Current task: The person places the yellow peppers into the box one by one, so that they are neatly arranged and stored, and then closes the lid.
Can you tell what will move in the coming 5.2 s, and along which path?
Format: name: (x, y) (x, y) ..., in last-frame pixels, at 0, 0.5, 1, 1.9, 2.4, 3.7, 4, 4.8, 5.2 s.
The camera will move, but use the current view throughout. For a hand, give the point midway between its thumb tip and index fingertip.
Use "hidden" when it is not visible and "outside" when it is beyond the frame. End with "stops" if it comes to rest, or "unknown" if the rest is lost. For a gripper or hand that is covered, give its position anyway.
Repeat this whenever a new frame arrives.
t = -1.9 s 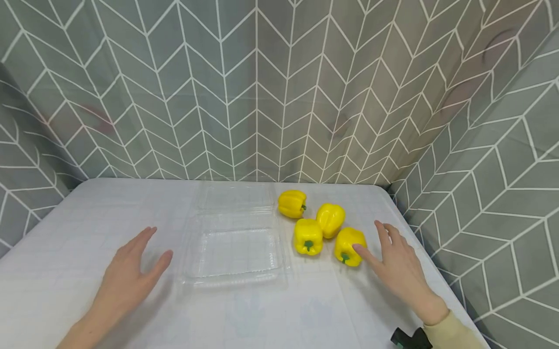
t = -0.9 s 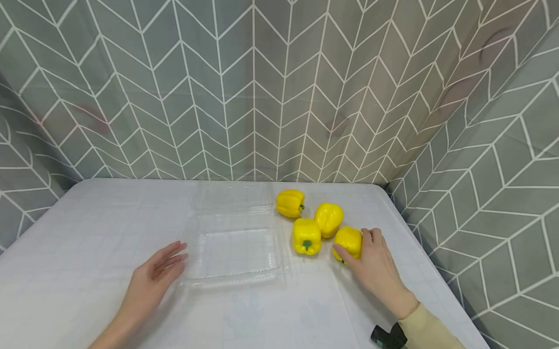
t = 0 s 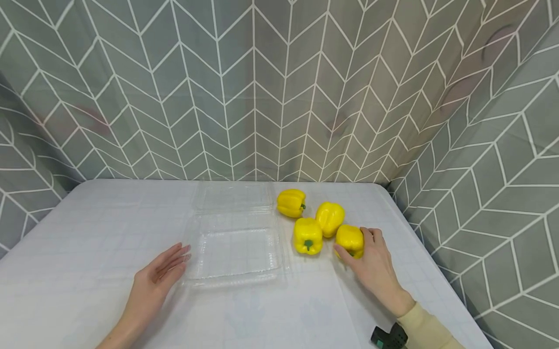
yellow bell pepper: (349, 240) (350, 240) (354, 236) (356, 231) (348, 232) (328, 225) (320, 225) (299, 223) (284, 225)
right hand: (349, 241) (350, 243) (356, 238) (356, 234) (349, 235) (333, 230) (326, 229) (305, 227) (289, 228)

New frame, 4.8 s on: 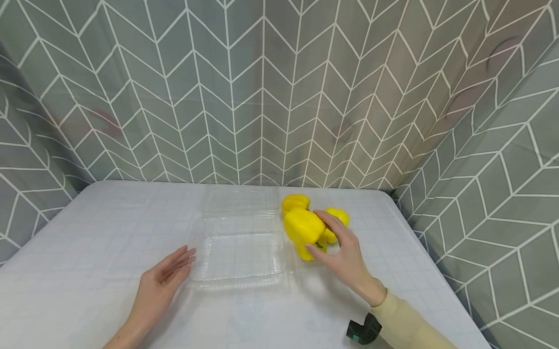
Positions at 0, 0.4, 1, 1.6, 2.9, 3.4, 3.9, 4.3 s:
yellow bell pepper: (304, 227) (289, 229) (272, 232) (259, 243) (260, 240) stops
right hand: (310, 231) (294, 231) (276, 234) (263, 244) (267, 239) (268, 237) stops

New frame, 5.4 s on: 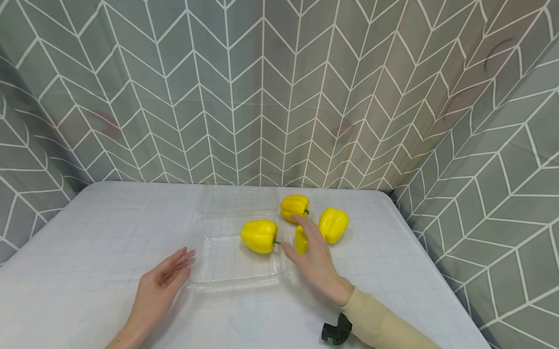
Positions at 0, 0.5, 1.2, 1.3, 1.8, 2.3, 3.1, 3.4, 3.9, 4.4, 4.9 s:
right hand: (285, 231) (293, 232) (307, 235) (308, 236) (309, 240) (307, 239) (307, 240) (307, 240) stops

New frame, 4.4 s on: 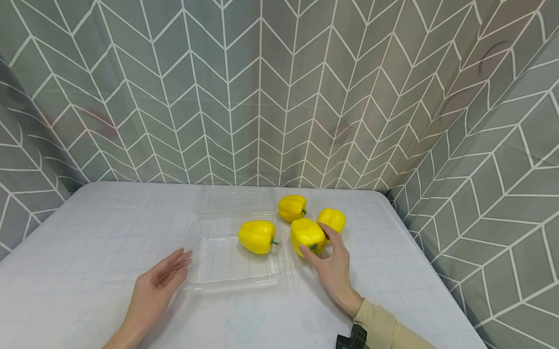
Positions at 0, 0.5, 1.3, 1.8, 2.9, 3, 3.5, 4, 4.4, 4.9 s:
yellow bell pepper: (307, 238) (306, 236) (305, 235) (303, 235) (299, 235) (299, 235) (295, 237) (292, 237) (287, 238) (279, 241)
right hand: (308, 237) (308, 237) (308, 235) (308, 235) (306, 236) (306, 237) (302, 239) (300, 240) (295, 241) (289, 242)

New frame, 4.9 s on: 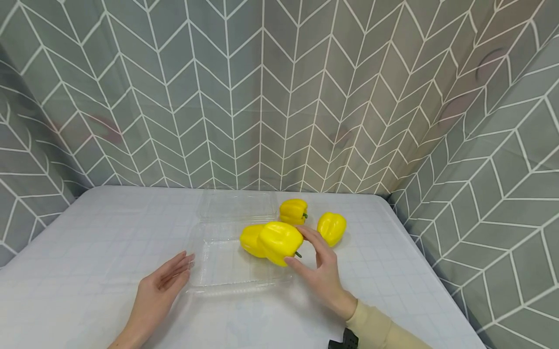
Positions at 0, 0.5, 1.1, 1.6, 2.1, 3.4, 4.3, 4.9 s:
yellow bell pepper: (280, 243) (265, 243) (249, 241) (238, 240) (231, 242) (216, 249) stops
right hand: (290, 245) (276, 244) (258, 240) (248, 238) (239, 239) (219, 243) (224, 242) (226, 238)

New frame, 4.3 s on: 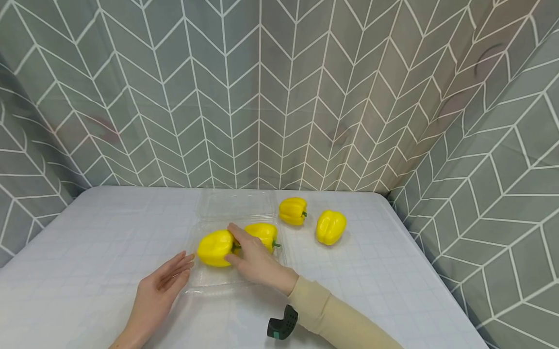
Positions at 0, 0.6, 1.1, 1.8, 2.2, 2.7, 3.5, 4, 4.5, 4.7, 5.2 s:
right hand: (224, 242) (225, 237) (223, 237) (223, 237) (223, 237) (224, 236) (242, 241) (255, 243) (266, 243) (272, 242) (283, 239)

